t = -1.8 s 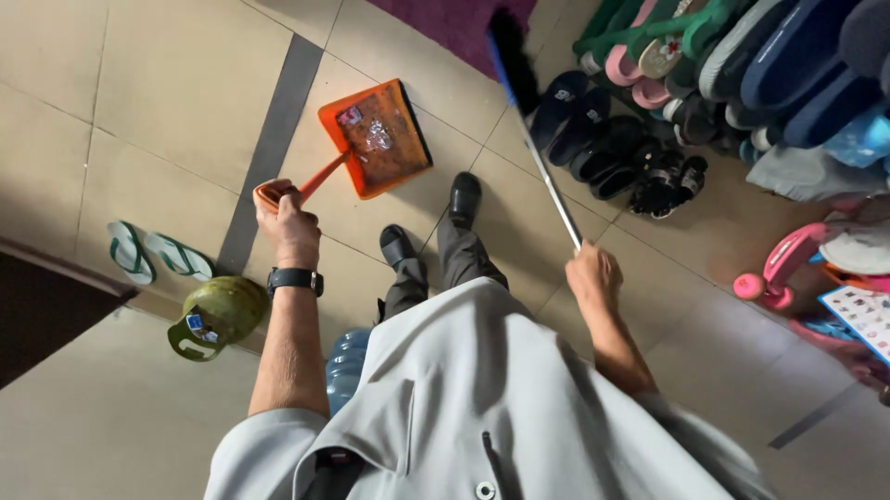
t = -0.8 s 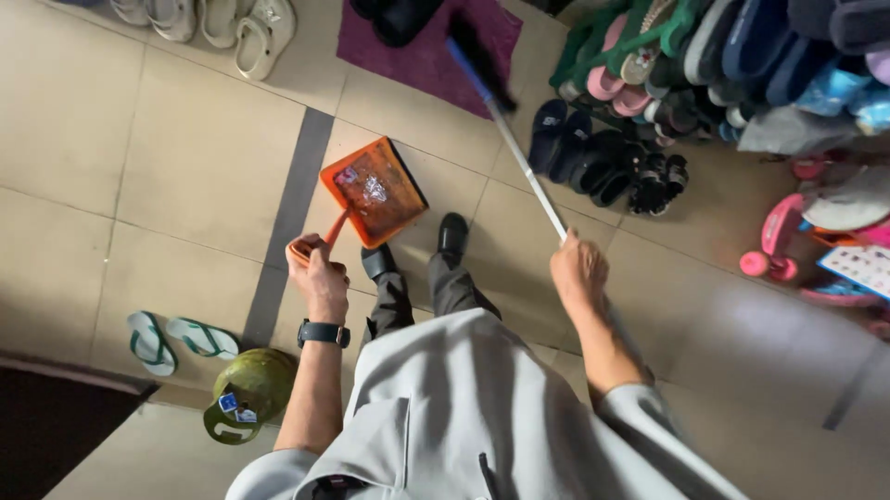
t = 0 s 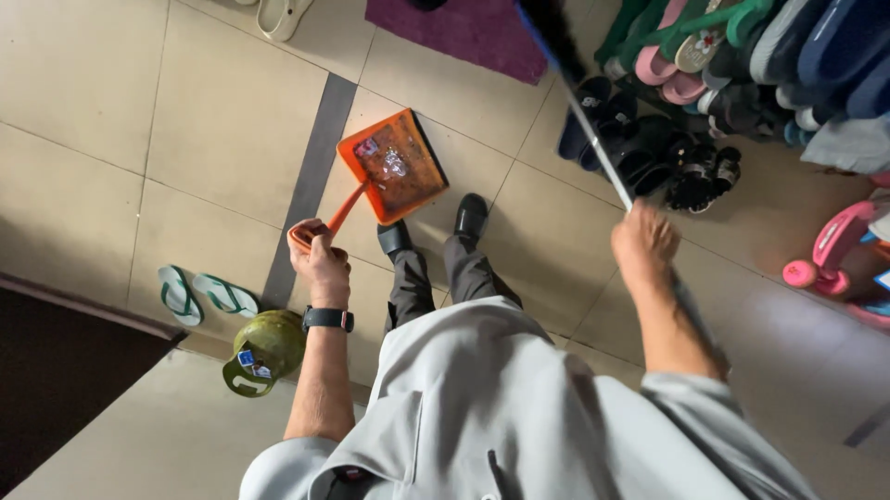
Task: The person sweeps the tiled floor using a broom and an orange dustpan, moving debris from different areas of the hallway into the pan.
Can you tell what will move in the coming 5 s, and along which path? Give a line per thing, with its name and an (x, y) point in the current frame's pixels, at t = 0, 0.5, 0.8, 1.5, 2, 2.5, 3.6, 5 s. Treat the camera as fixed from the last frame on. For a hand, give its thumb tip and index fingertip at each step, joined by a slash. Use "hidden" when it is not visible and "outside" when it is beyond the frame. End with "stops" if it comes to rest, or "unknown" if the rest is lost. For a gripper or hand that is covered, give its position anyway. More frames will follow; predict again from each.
orange long-handled dustpan: (391, 167) (381, 185) (343, 206) (240, 205) (129, 166) (110, 140) (135, 73) outside
blue broom with black bristles: (591, 136) (521, 214) (513, 257) (534, 244) (263, 198) (347, 107) outside (317, 184)
left hand: (324, 236)/(316, 225) (292, 243)/(287, 231) (295, 231)/(292, 224) (117, 244)/(105, 233) (30, 166)/(28, 155) (27, 184)/(24, 175) (51, 168)/(43, 153) outside
right hand: (630, 214)/(633, 216) (582, 323)/(583, 322) (542, 316)/(545, 320) (554, 320)/(558, 321) (341, 267)/(349, 268) (400, 192)/(409, 188) outside (381, 290)/(397, 296)

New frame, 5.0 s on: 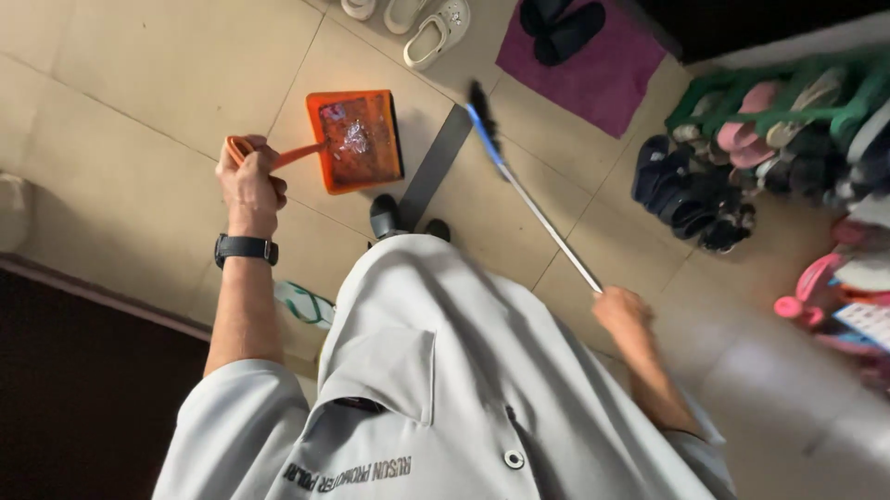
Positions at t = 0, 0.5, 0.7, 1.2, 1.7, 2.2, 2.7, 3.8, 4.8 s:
orange long-handled dustpan: (353, 142) (376, 160) (380, 168) (277, 203) (247, 221) (243, 219) (100, 249) outside outside
blue broom with black bristles: (530, 203) (459, 226) (465, 227) (490, 333) (415, 246) (366, 233) (388, 244) (297, 198) (356, 172)
left hand: (261, 156)/(262, 144) (306, 169)/(305, 161) (273, 177)/(274, 173) (198, 203)/(197, 194) (152, 233)/(153, 224) (152, 228)/(151, 218) outside outside outside
right hand: (599, 296)/(607, 302) (519, 306)/(516, 306) (525, 331)/(520, 331) (498, 391)/(502, 392) (479, 352)/(483, 351) (438, 304)/(444, 306) (459, 308)/(465, 311) (384, 285)/(398, 284) (380, 239)/(394, 249)

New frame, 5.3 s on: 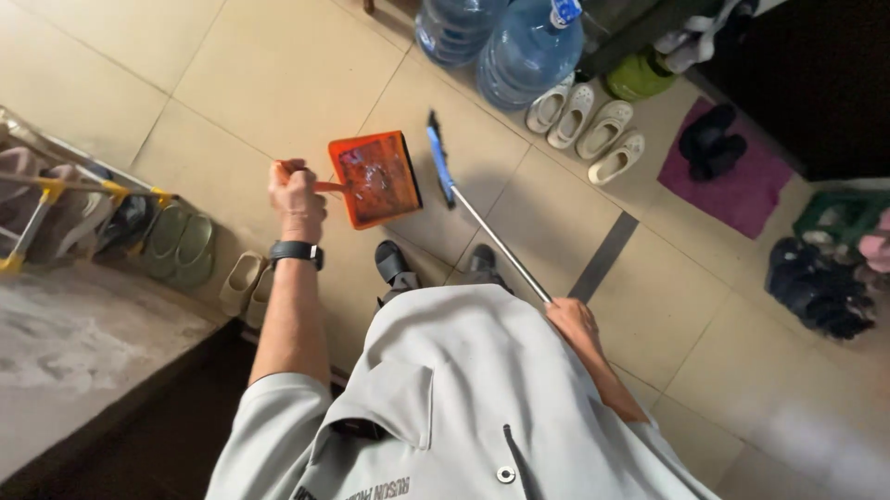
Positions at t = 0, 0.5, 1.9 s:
orange long-handled dustpan: (374, 179) (347, 127) outside
blue broom with black bristles: (480, 222) (509, 239) (384, 86)
left hand: (303, 174)/(299, 163) (296, 115)/(299, 110) outside
right hand: (549, 304)/(552, 310) (542, 289)/(544, 297) (410, 166)/(415, 174)

